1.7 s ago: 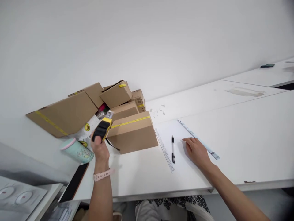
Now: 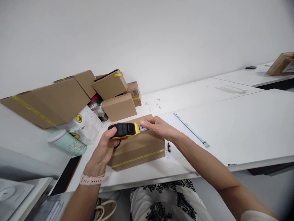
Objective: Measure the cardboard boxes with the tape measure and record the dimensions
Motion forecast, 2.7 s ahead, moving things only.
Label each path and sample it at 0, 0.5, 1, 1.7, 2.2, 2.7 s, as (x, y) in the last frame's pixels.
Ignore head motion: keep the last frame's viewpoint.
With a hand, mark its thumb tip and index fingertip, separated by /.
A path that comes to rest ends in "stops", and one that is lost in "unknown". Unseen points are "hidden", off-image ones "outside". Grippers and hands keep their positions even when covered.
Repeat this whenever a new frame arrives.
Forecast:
yellow and black tape measure: (123, 130) (93, 138) (90, 143) (83, 148) (80, 148) (83, 148)
left hand: (118, 127)/(121, 125) (89, 132)/(90, 133) (84, 138)/(87, 140) (76, 142)/(78, 145) stops
right hand: (139, 119)/(149, 129) (155, 118)/(161, 125) (151, 122)/(154, 121) (146, 125)/(142, 118) (146, 123)/(141, 125) (147, 123)/(142, 126)

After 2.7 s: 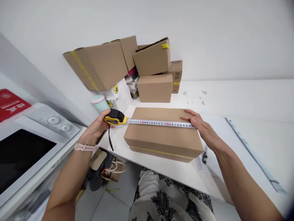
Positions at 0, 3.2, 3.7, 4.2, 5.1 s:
yellow and black tape measure: (115, 117) (116, 160) hidden hidden hidden
cardboard box with yellow tape stripe: (163, 133) (157, 131) (162, 135) (142, 121) (141, 119)
left hand: (111, 110)/(114, 114) (117, 166)/(115, 146) unknown
right hand: (193, 119)/(182, 119) (204, 145)/(195, 141) (213, 144)/(210, 128) (176, 123)/(175, 115) (172, 119)/(165, 123)

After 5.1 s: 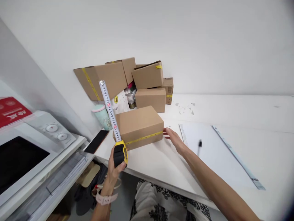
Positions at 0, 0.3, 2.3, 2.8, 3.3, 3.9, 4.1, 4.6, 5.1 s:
yellow and black tape measure: hidden (116, 148) (200, 209) (206, 215) (219, 213) (155, 118) (151, 113) (155, 101) (152, 103)
cardboard box with yellow tape stripe: (139, 127) (151, 132) (154, 114) stops
black and clear pen: (199, 149) (199, 149) (199, 149) (199, 149) (199, 149) (199, 149) (199, 149) (206, 151) (239, 151)
right hand: (167, 127)/(161, 130) (178, 131)/(180, 121) (181, 108)/(180, 110) (180, 108)/(179, 111) (200, 90)/(196, 92) (209, 129)/(205, 124) (199, 138)/(203, 136) (207, 144)/(200, 140) (229, 135)/(221, 138)

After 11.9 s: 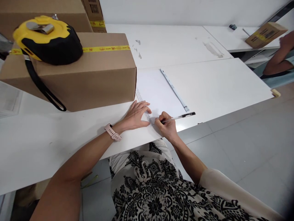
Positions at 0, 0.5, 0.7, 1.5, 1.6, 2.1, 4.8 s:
yellow and black tape measure: (48, 41) (48, 41) (48, 41) (47, 37) (50, 38) (50, 40) outside
black and clear pen: (176, 118) (181, 117) (171, 103) stops
left hand: (148, 123)/(150, 115) (148, 123)/(150, 115) (149, 124)/(149, 115) (69, 43)/(28, 18) (70, 43)/(29, 17) (67, 45)/(28, 20) (98, 200)/(99, 188)
right hand: (157, 119)/(163, 124) (161, 105)/(163, 106) (169, 94)/(163, 93) (162, 97)/(167, 88) (162, 97)/(167, 88) (163, 97)/(167, 88) (166, 168)/(155, 151)

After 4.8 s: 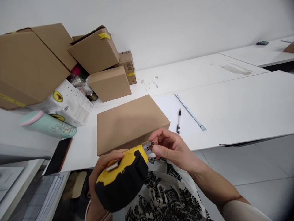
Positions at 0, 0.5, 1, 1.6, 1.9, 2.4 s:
yellow and black tape measure: (122, 178) (66, 142) (77, 131) (68, 134) (65, 135) (65, 139)
left hand: (117, 165)/(119, 155) (68, 140)/(67, 135) unknown
right hand: (152, 150)/(149, 142) (158, 103)/(162, 103) (157, 106)/(160, 107) (150, 109)/(146, 106) (149, 110)/(143, 112) (148, 110)/(143, 113)

